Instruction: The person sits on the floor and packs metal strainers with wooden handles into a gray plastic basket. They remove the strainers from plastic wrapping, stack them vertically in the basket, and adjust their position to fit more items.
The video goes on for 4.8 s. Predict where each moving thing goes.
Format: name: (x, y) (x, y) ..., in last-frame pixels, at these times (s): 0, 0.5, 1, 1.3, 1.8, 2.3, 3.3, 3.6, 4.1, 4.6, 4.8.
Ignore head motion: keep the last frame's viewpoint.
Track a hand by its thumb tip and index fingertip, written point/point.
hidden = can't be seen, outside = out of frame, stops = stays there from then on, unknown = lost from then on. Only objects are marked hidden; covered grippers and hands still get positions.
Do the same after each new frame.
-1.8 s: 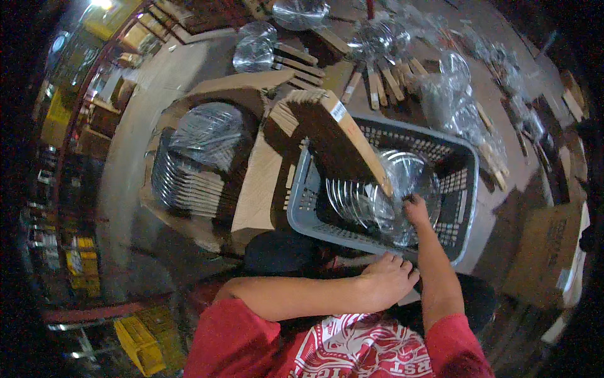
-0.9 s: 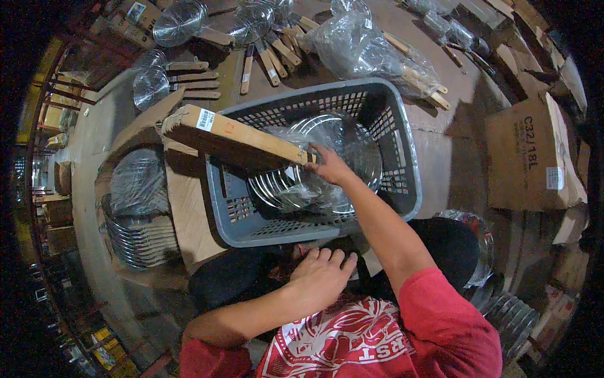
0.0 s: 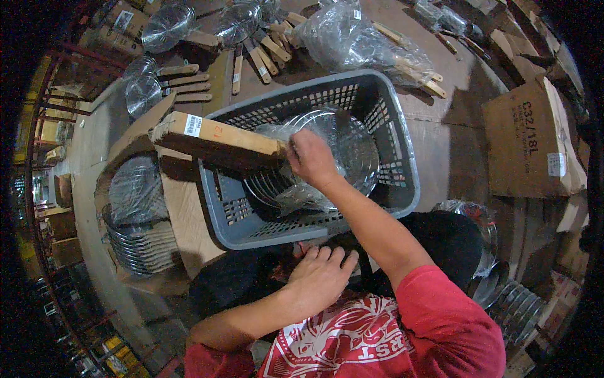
left hand: (344, 283)/(350, 255) (341, 282)/(348, 254) (341, 282)/(350, 254) (338, 282)/(349, 254) (339, 282)/(349, 253) (339, 282)/(348, 253) (340, 281)/(349, 253) (342, 282)/(349, 253) (339, 285)/(348, 255) (331, 284)/(344, 257) (333, 283)/(346, 257)
right hand: (290, 152)/(293, 143) (310, 150)/(309, 146) (304, 148)/(303, 137) (304, 149)/(307, 141) (298, 165)/(306, 152) (300, 147)/(305, 153) (301, 146)/(302, 154) (303, 160)/(311, 162) (312, 165)/(305, 157) (309, 156)/(306, 150) (306, 151)/(309, 147)

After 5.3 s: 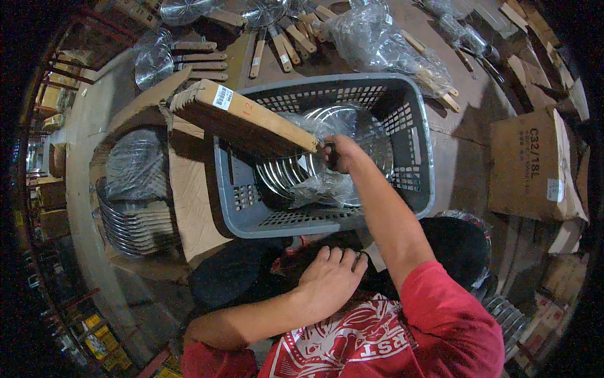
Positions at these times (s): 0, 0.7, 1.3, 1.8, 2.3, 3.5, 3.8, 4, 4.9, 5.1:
left hand: (345, 281)/(360, 255) (329, 191)/(327, 184) (321, 144)/(324, 142) (323, 148)/(324, 148) (325, 146)/(325, 149) (321, 141)/(327, 142) (319, 139)/(324, 142) (321, 142)/(325, 147) (319, 144)/(320, 148) (316, 143)/(319, 147)
right hand: (325, 135)/(322, 143) (324, 135)/(326, 137) (323, 140)/(323, 138) (319, 132)/(321, 132) (311, 133)/(319, 129) (332, 149)/(328, 140) (327, 161)/(321, 152) (325, 156)/(322, 149) (318, 148)/(319, 148) (320, 154)/(320, 149)

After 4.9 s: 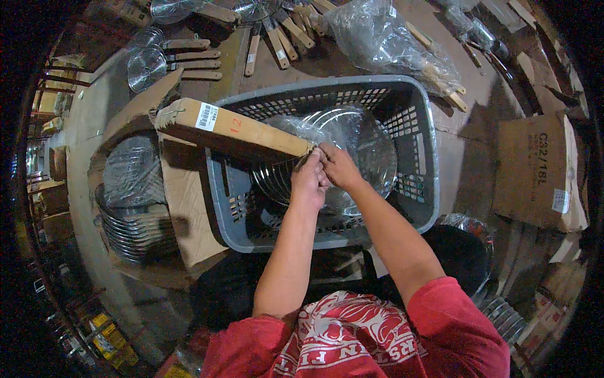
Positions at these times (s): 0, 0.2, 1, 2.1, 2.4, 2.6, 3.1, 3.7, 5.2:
bundle of metal strainers with wooden handles: (290, 154) (290, 154) (290, 148) (289, 150) (287, 148) (284, 147) (280, 153) (293, 168) (294, 174)
left hand: (318, 151)/(319, 155) (315, 150)/(318, 155) (332, 135)/(336, 143) (318, 153)/(319, 149) (310, 141)/(315, 142) (304, 134)/(310, 138) (296, 143)/(301, 144) (315, 164)/(318, 167) (243, 178)/(238, 168)
right hand: (317, 154)/(318, 153) (319, 160)/(319, 154) (331, 157)/(328, 159) (321, 137)/(322, 140) (324, 167)/(319, 164) (321, 183)/(315, 174) (299, 196)/(295, 165) (302, 211)/(299, 185) (339, 144)/(349, 140)

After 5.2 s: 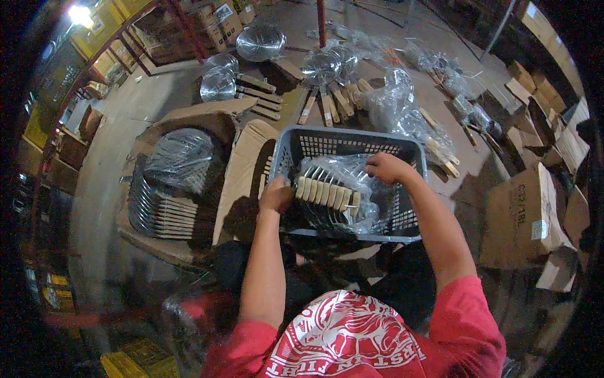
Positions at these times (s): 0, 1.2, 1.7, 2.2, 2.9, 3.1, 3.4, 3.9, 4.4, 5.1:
bundle of metal strainers with wooden handles: (328, 189) (330, 194) (324, 193) (326, 194) (327, 201) (326, 193) (334, 196) (337, 185) (342, 181) (347, 180)
left hand: (288, 185)/(284, 179) (288, 178)/(296, 179) (286, 177)/(290, 180) (291, 193)/(290, 198) (290, 194)/(287, 193) (295, 194)/(291, 194) (301, 190)/(296, 191) (311, 183)/(307, 182) (310, 176)/(309, 177) (314, 178)/(311, 177)
right hand: (365, 170)/(370, 171) (351, 168)/(350, 165) (355, 172)/(349, 168) (355, 171)/(350, 166) (339, 161)/(343, 147) (316, 200)/(310, 169) (307, 245)/(293, 227) (356, 183)/(352, 172) (371, 162)/(369, 148) (376, 133)/(374, 122)

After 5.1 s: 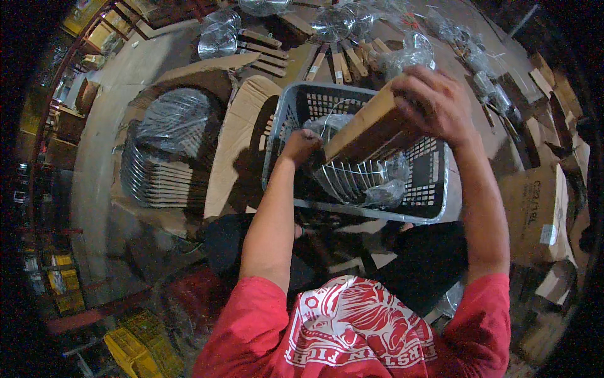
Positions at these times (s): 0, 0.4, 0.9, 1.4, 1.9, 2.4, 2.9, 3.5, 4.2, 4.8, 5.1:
bundle of metal strainers with wooden handles: (361, 149) (368, 143) (368, 138) (365, 138) (353, 138) (344, 139) (343, 137) (362, 135) (357, 139) (352, 149) (352, 149)
left hand: (321, 142)/(318, 141) (331, 131)/(330, 130) (333, 122)/(335, 123) (324, 126)/(325, 123) (303, 120)/(310, 125) (284, 115)/(295, 126) (301, 121)/(297, 125) (313, 123)/(308, 122) (317, 135)/(313, 134) (309, 140)/(307, 139) (308, 141)/(304, 139)
right hand: (404, 99)/(402, 84) (426, 63)/(424, 50) (435, 52)/(431, 41) (406, 49)/(404, 34) (369, 45)/(368, 29) (346, 46)/(344, 31) (347, 49)/(339, 23) (388, 158)/(398, 139) (329, 182)/(335, 179) (320, 201)/(324, 196) (314, 201)/(318, 196)

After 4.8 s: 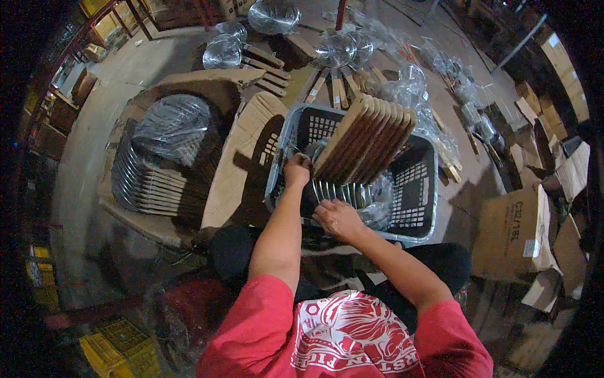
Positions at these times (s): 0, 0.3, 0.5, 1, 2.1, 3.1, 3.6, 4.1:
left hand: (307, 160)/(305, 159) (306, 161)/(302, 159) (304, 162)/(300, 160) (298, 162)/(292, 163) (304, 163)/(299, 161) (302, 162)/(296, 164) (302, 161)/(295, 160) (300, 168)/(295, 165)
right hand: (318, 219)/(321, 214) (313, 218)/(316, 213) (312, 218)/(314, 212) (323, 201)/(327, 197) (308, 200)/(309, 198) (304, 193)/(306, 197) (304, 193)/(306, 203) (312, 188)/(309, 197)

